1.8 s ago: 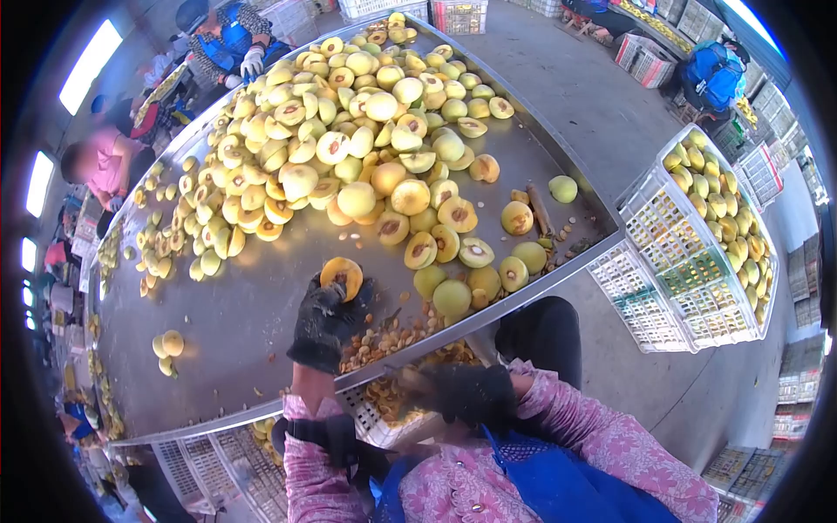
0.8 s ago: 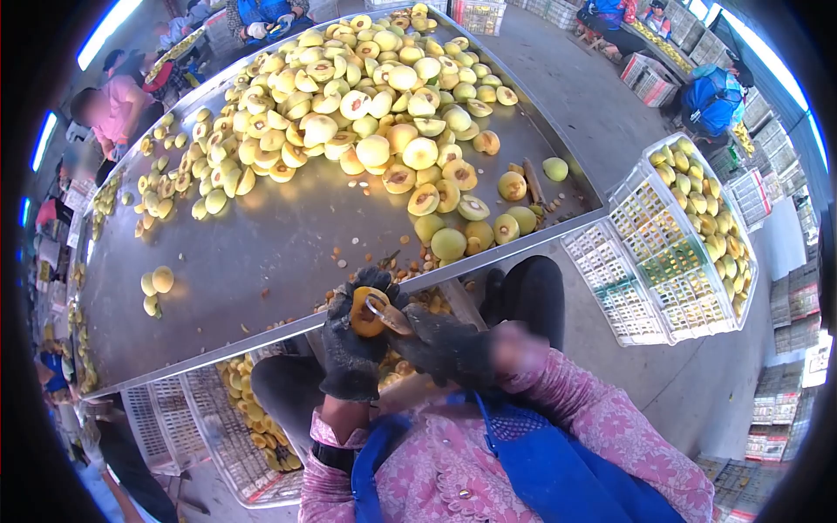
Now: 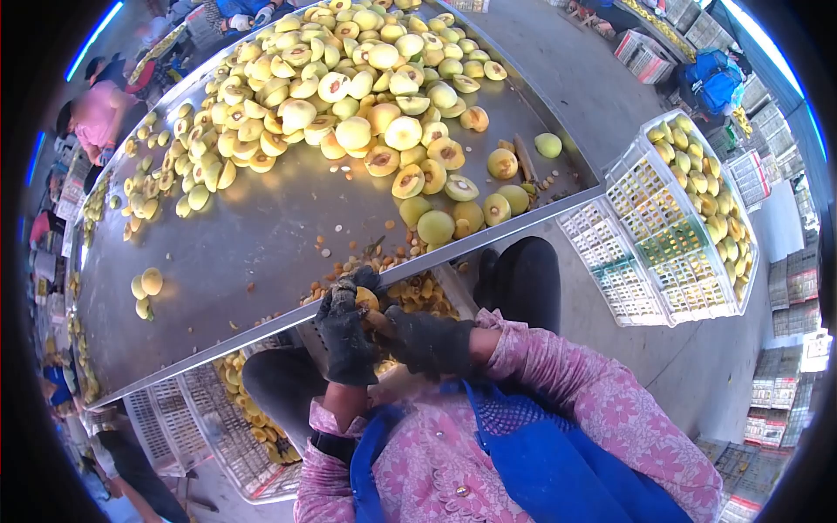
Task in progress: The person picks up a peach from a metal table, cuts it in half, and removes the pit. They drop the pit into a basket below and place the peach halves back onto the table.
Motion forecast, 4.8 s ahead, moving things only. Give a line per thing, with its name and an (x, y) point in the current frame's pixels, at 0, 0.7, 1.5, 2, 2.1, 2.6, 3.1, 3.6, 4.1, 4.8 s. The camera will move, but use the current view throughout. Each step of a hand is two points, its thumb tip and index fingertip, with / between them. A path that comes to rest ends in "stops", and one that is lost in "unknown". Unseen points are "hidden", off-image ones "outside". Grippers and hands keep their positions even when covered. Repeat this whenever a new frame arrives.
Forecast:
wooden-handled pitting knife: (379, 320) (379, 341) (365, 355) hidden hidden hidden hidden hidden hidden hidden
orange-yellow peach half: (365, 301) (364, 315) (328, 324) hidden hidden hidden hidden hidden hidden hidden
left hand: (360, 300)/(358, 281) (335, 299)/(362, 288) (297, 308)/(320, 294) (189, 351)/(181, 337) (203, 299)/(192, 279) (407, 139)/(407, 113) (372, 135)/(373, 119) (405, 155)/(402, 129) (395, 145)/(389, 134) (444, 159)/(437, 147)
right hand: (382, 344)/(366, 326) (409, 382)/(398, 378) (386, 382)/(368, 386) (444, 372)/(401, 360) (442, 370)/(400, 360) (407, 346)/(406, 352) (407, 356)/(400, 348) (413, 361)/(404, 348) (415, 350)/(404, 352) (431, 366)/(404, 353)

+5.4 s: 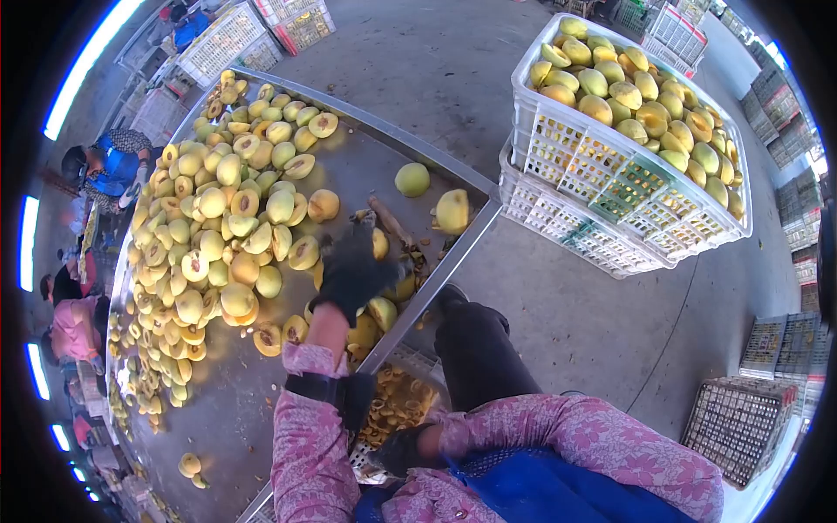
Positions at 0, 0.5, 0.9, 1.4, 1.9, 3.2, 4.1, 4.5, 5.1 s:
wooden-handled pitting knife: hidden hidden hidden (333, 456) (314, 467) (328, 467) (362, 483) (380, 449) (389, 437)
large yellow peach half: hidden (294, 334) (274, 341) (266, 436) (296, 466) (315, 462) (337, 471) (274, 507) hidden
left hand: (396, 259)/(371, 218) (311, 340)/(295, 315) (278, 344)/(262, 318) (236, 424)/(255, 397) (307, 453)/(288, 439) (304, 456)/(305, 436) (319, 469)/(323, 451) (251, 509)/(250, 491) (261, 413)/(254, 404)
right hand: (393, 474)/(374, 468) (395, 473)/(384, 465) (393, 465)/(375, 455) (358, 483)/(345, 470) (348, 483)/(299, 475) (333, 478)/(301, 463) (380, 497)/(368, 489) (411, 465)/(397, 456) (418, 450)/(407, 442)

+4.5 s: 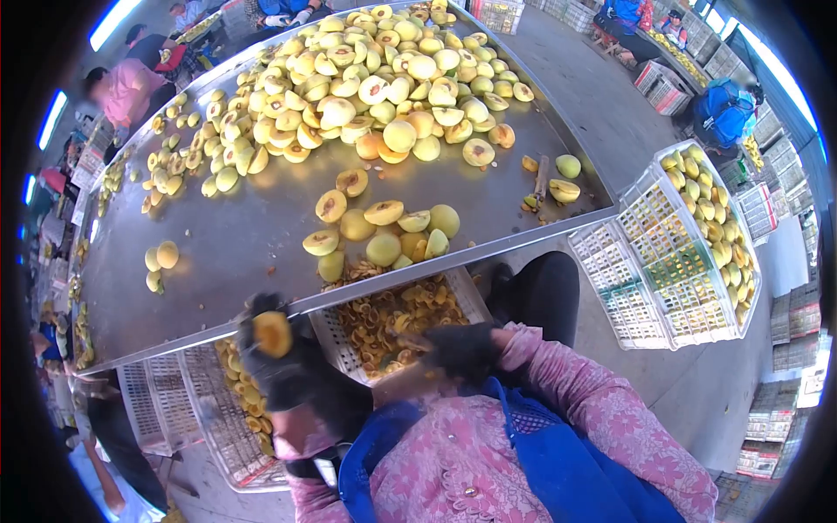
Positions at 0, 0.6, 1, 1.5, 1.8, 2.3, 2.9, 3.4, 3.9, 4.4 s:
wooden-handled pitting knife: (413, 344) (419, 342) (415, 310) (404, 312) (399, 311) (399, 313) (403, 328) (407, 345) (403, 350) (391, 325)
yellow-green peach half: (320, 242) (333, 236) (328, 252) (357, 289) (366, 298) (378, 299) (389, 309) (397, 322) (329, 325) hidden
left hand: (243, 319)/(260, 298) (335, 237)/(328, 228) (324, 255)/(328, 238) (336, 271)/(366, 255) (338, 279)/(369, 258) (349, 281)/(375, 261) (377, 292)/(398, 287) (374, 310)/(394, 297) (298, 313)/(317, 294) (287, 220)/(282, 207)
right hand: (437, 372)/(421, 361) (442, 367)/(430, 357) (423, 347)/(411, 329) (414, 347)/(404, 328) (414, 360)/(393, 339) (401, 355)/(377, 311) (395, 336)/(394, 346) (421, 377)/(404, 372) (422, 376)/(406, 370) (428, 370)/(417, 356)

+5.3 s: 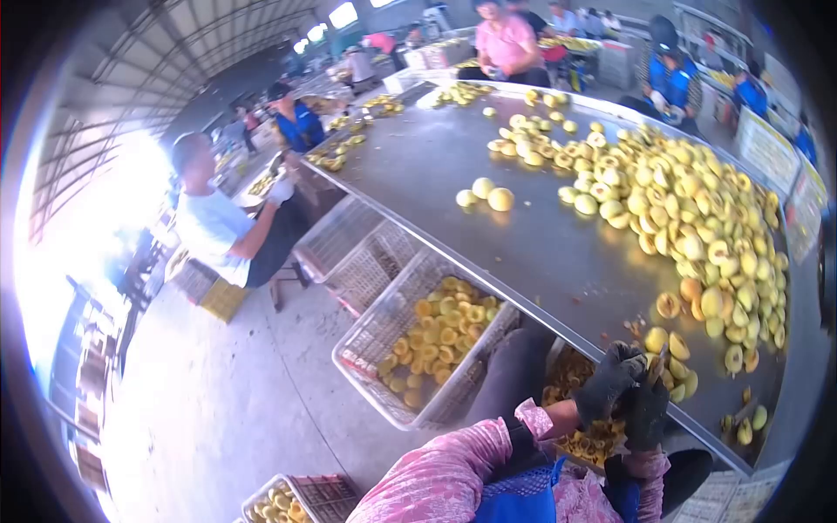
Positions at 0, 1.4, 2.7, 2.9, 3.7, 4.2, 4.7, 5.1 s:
wooden-handled pitting knife: (657, 365) (599, 391) (584, 401) (587, 412) hidden hidden hidden hidden
yellow peach half: (646, 365) (589, 374) (588, 381) (589, 367) hidden hidden hidden hidden
left hand: (641, 364)/(643, 350) (586, 345)/(610, 351) (587, 354)/(599, 362) (587, 338)/(601, 342) (702, 336)/(703, 320) (716, 412)/(723, 393) (712, 434)/(722, 414) (702, 431)/(712, 409)
right hand: (647, 369)/(636, 366) (587, 414)/(588, 397) (580, 412)/(566, 418) (587, 437)/(576, 432) (604, 446)/(606, 441) (638, 432)/(640, 424) (652, 430)/(655, 419) (658, 429)/(663, 414)

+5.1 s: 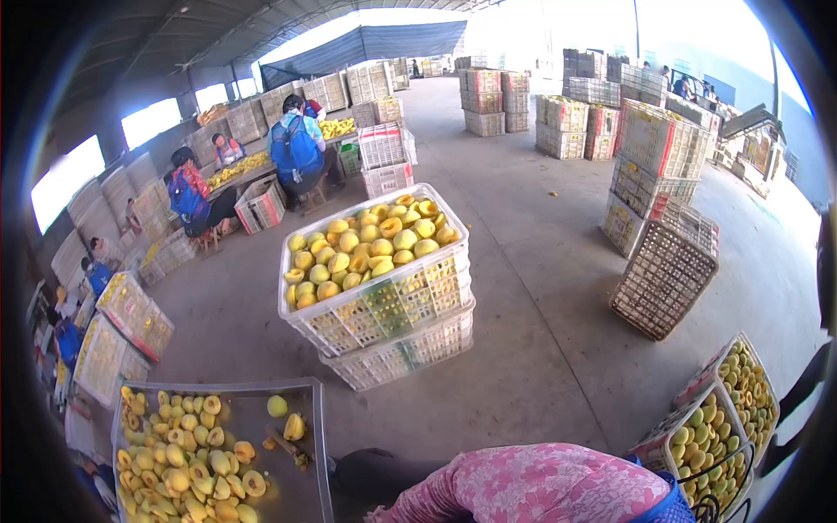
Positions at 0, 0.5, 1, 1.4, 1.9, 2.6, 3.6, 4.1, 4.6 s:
left hand: (324, 522)/(303, 520) outside outside outside outside unknown

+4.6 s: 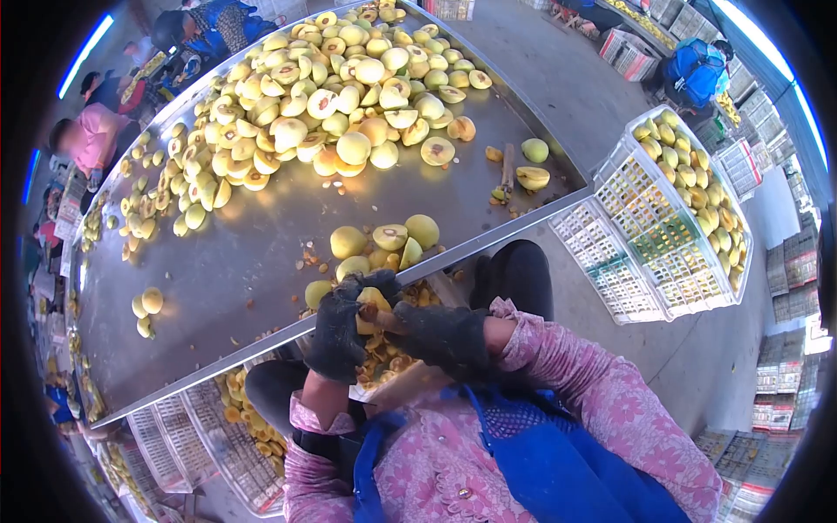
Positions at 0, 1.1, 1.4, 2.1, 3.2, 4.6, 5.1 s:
wooden-handled pitting knife: (386, 320) (388, 367) (383, 397) hidden (388, 322) hidden hidden
yellow peach half: (370, 307) (373, 347) (351, 351) hidden hidden hidden hidden
small greenish peach half: (318, 294) (318, 294) (318, 294) (317, 289) (351, 304) (239, 359) hidden
left hand: (368, 296)/(380, 277) (353, 331)/(372, 320) (338, 333)/(357, 319) (301, 310)/(305, 277) (373, 288)/(360, 255) (207, 343)/(215, 318) unknown
right hand: (383, 332)/(369, 311) (426, 398)/(406, 399) (410, 413)/(399, 414) (413, 382)/(405, 376) (405, 370)/(379, 343) (414, 389)/(391, 365) unknown

